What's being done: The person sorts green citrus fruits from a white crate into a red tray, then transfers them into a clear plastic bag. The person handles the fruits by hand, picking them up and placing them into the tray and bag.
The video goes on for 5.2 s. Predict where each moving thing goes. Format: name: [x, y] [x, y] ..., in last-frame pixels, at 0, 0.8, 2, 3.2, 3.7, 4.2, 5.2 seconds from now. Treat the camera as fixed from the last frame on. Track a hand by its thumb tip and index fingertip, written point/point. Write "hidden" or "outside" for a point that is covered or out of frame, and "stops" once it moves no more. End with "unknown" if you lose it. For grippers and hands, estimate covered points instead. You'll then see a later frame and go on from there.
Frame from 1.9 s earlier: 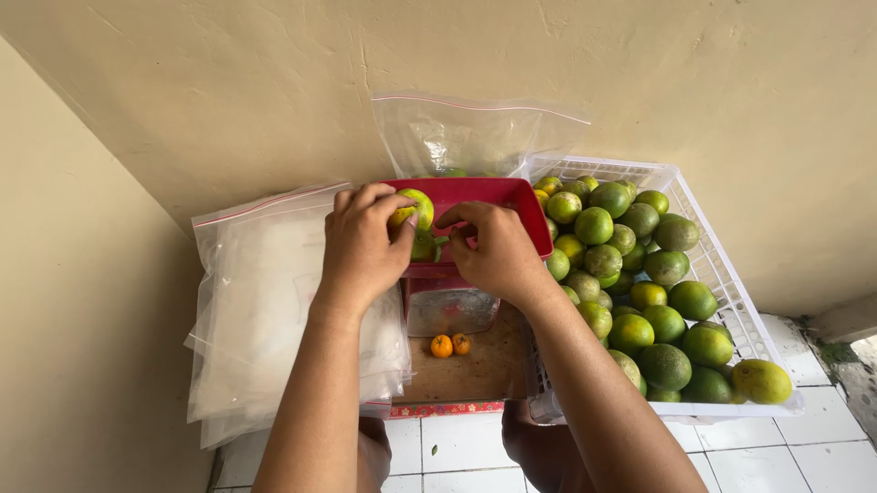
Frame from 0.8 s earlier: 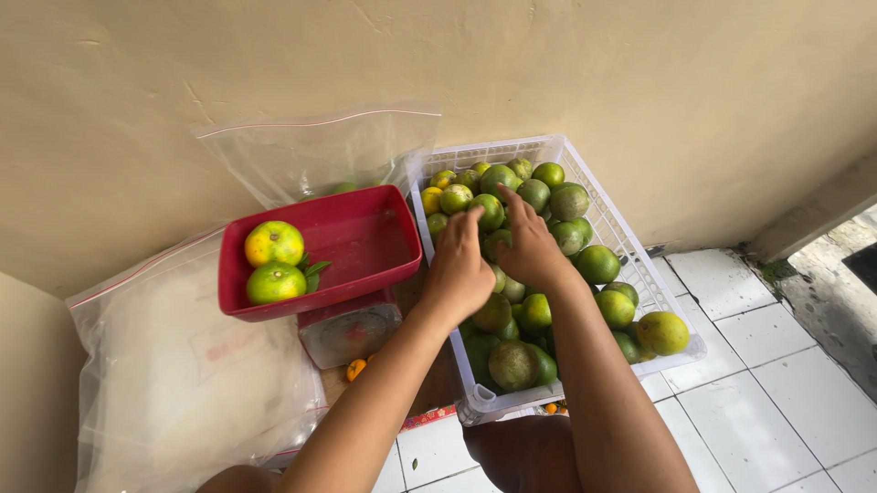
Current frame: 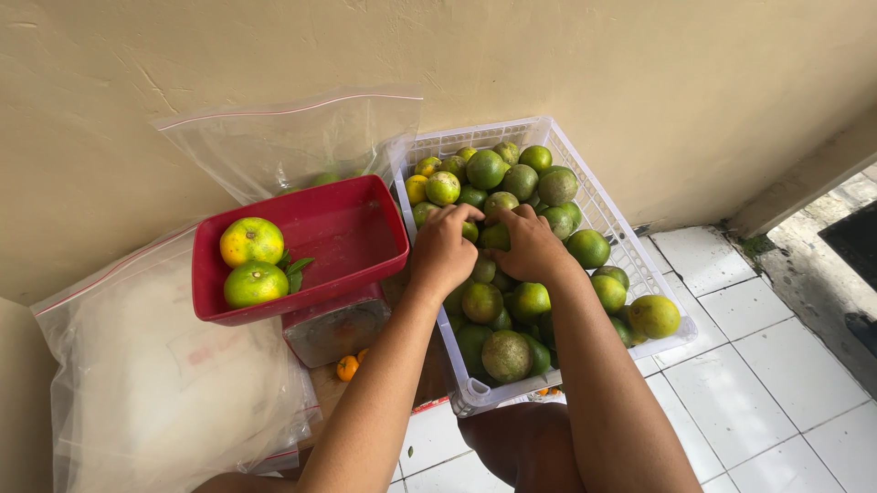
small yellow-green citrus: [467, 230] [472, 230] [468, 219] [465, 206] [476, 217] [456, 202] [447, 197]
dull green citrus: [555, 223] [549, 221] [520, 221] [521, 223] [529, 215] [528, 216] [556, 222]
left hand: [454, 242]/[480, 220] [474, 259]/[466, 215] [486, 205]/[473, 204] [479, 205]/[457, 184] [451, 179]/[486, 195] [443, 181]/[452, 183] [473, 190]/[445, 177]
right hand: [488, 254]/[491, 223] [528, 207]/[528, 217] [499, 239]/[518, 202] [533, 186]/[513, 204] [556, 185]/[522, 205] [535, 182]/[508, 214] [497, 258]/[517, 239]

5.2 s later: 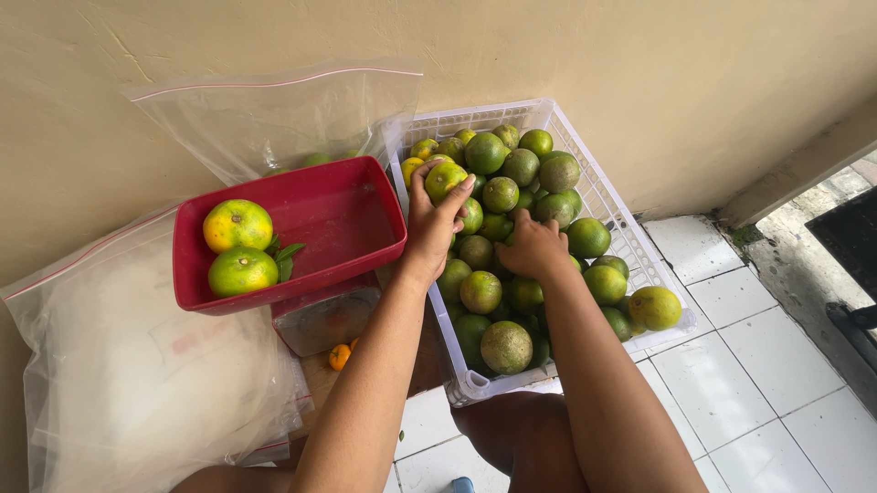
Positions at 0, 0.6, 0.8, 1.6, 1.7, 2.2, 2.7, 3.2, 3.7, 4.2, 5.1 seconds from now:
small yellow-green citrus: [445, 182] [456, 185] [447, 182] [474, 197] [471, 197] [468, 195] [474, 198] [472, 196] [470, 195] [462, 188] [461, 187]
left hand: [473, 176]/[444, 161] [482, 190]/[455, 155] [468, 178]/[445, 159] [467, 174]/[482, 168] [459, 172]/[479, 169] [463, 176]/[469, 167] [478, 186]/[482, 172] [478, 184]/[478, 168] [483, 184]/[476, 172] [449, 171]/[459, 164] [486, 186]/[463, 165]
right hand: [495, 246]/[515, 227] [481, 229]/[519, 221] [482, 231]/[520, 216] [541, 170]/[511, 177] [555, 168]/[515, 176] [524, 181]/[517, 168] [531, 173]/[529, 182] [493, 205]/[523, 169] [494, 204]/[524, 190] [501, 188]/[509, 191] [530, 178]/[517, 184]

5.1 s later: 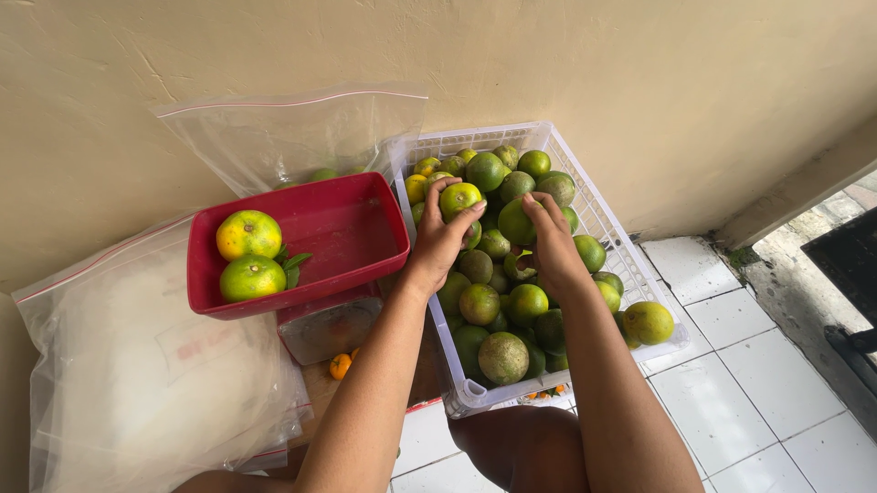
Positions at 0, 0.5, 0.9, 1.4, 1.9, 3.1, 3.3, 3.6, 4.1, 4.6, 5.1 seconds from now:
small yellow-green citrus: [460, 203] [483, 223] [495, 243] stops
large bright green citrus: [519, 220] [530, 220] [532, 219] [522, 212] [505, 179] [310, 219] stops
left hand: [484, 202]/[463, 181] [507, 211]/[497, 201] [522, 245]/[500, 232] [499, 232]/[500, 192] [418, 217]/[416, 153] [247, 260]/[234, 214] [241, 261]/[230, 216] [235, 261]/[225, 217] [246, 260]/[233, 217] [258, 245]/[239, 204] [447, 282]/[457, 254]
right hand: [526, 195]/[514, 201] [554, 192]/[533, 201] [538, 197]/[539, 198] [519, 196]/[530, 192] [457, 187]/[502, 148] [294, 253]/[301, 190] [292, 257]/[300, 189] [294, 254]/[297, 196] [289, 241]/[297, 194] [331, 218]/[329, 181] [480, 227]/[493, 206]

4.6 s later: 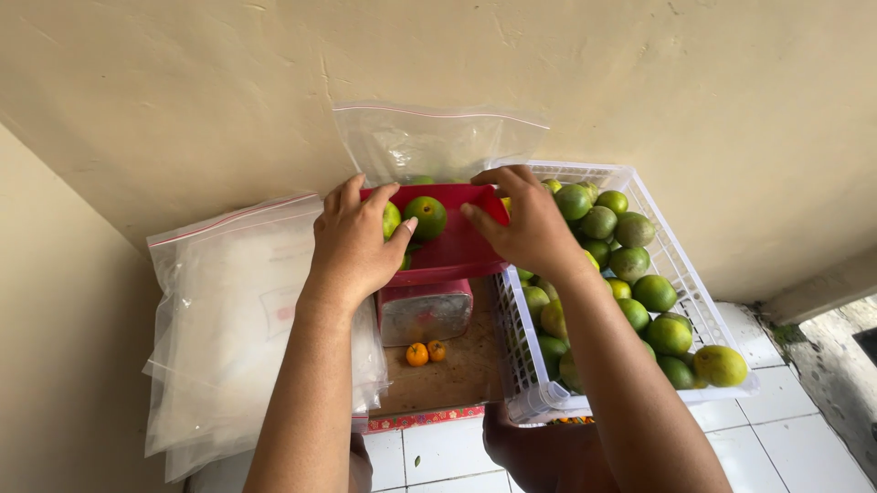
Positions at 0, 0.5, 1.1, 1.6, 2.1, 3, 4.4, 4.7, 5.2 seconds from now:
small yellow-green citrus: [588, 262] [588, 262] [588, 262] [588, 262] [588, 262] [611, 253] [606, 246] [614, 243] [619, 243]
small dark green citrus: [552, 227] [552, 227] [552, 227] [552, 227] [552, 227] [552, 227] [564, 243] [558, 232] [565, 239]
left hand: [409, 225]/[393, 189] [579, 280]/[587, 260] [563, 275]/[583, 243] [556, 271]/[552, 249] [552, 277]/[552, 254] [546, 263]/[539, 258] [591, 241]/[566, 232] [553, 210]/[568, 212] [574, 210]/[572, 227]
right hand: [470, 214]/[472, 182] [585, 245]/[595, 229] [570, 285]/[580, 245] [576, 300]/[596, 261] [584, 299]/[599, 259] [587, 269]/[621, 237] [598, 242]/[611, 232] [624, 230]/[628, 220] [627, 227]/[620, 224]

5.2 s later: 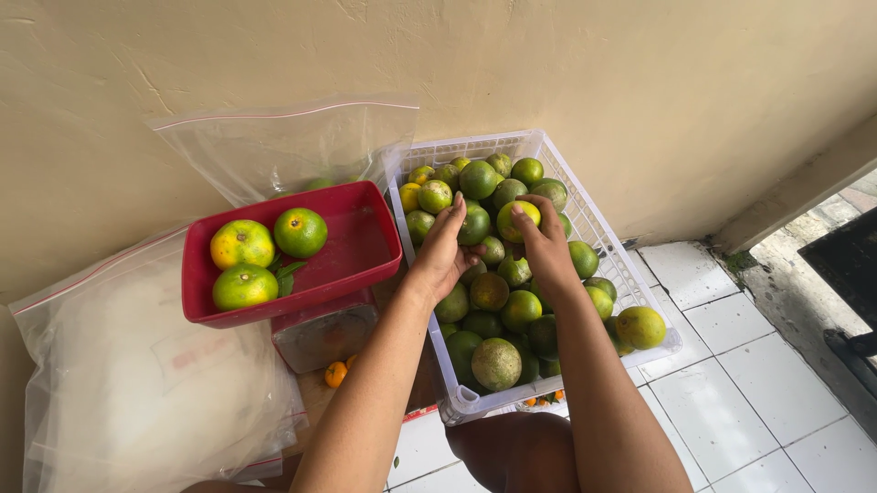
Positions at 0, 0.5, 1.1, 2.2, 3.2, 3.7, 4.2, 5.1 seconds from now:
small yellow-green citrus: [518, 220] [516, 226] [522, 228] [525, 224] [509, 222] [525, 219] [538, 219] [476, 217]
small dark green citrus: [470, 223] [470, 221] [468, 222] [466, 219] [464, 220] [457, 214] [447, 219] hidden
left hand: [463, 194]/[471, 211] [483, 209]/[474, 207] [456, 199]/[468, 207] [474, 203]/[470, 204] [469, 204]/[473, 209] [485, 220]/[455, 197] [467, 226]/[435, 201] [481, 200]/[477, 198]
right hand: [518, 204]/[517, 200] [517, 208]/[516, 204] [552, 196]/[518, 209] [521, 214]/[525, 203] [502, 213]/[511, 202] [530, 202]/[531, 199] [537, 202]/[551, 207] [500, 205]/[488, 193]

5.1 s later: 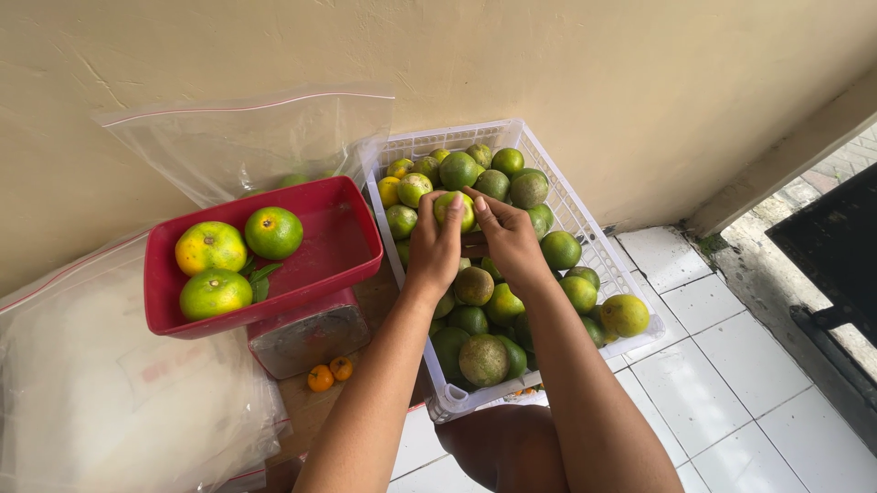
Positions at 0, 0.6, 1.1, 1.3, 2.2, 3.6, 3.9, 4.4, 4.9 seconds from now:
small yellow-green citrus: [454, 211] [417, 204] [413, 194] [416, 191] [433, 203] [429, 200] [440, 205] [431, 229] hidden
large dark green citrus: [458, 171] [458, 171] [454, 178] [458, 181] [488, 212] [495, 207] [499, 207] [505, 209] [485, 207]
left hand: [457, 194]/[453, 191] [404, 192]/[410, 180] [439, 189]/[401, 180] [418, 177]/[405, 169] [432, 181]/[435, 181] [414, 174]/[431, 176] [443, 184]/[441, 180] [456, 246]/[451, 237] [483, 249]/[453, 184]
right hand: [477, 198]/[464, 186] [469, 211]/[475, 194] [447, 201]/[460, 159] [447, 204]/[468, 163] [501, 197]/[498, 186] [489, 198]/[514, 184] [498, 193]/[509, 188] [504, 189]/[508, 185] [496, 178]/[490, 180]

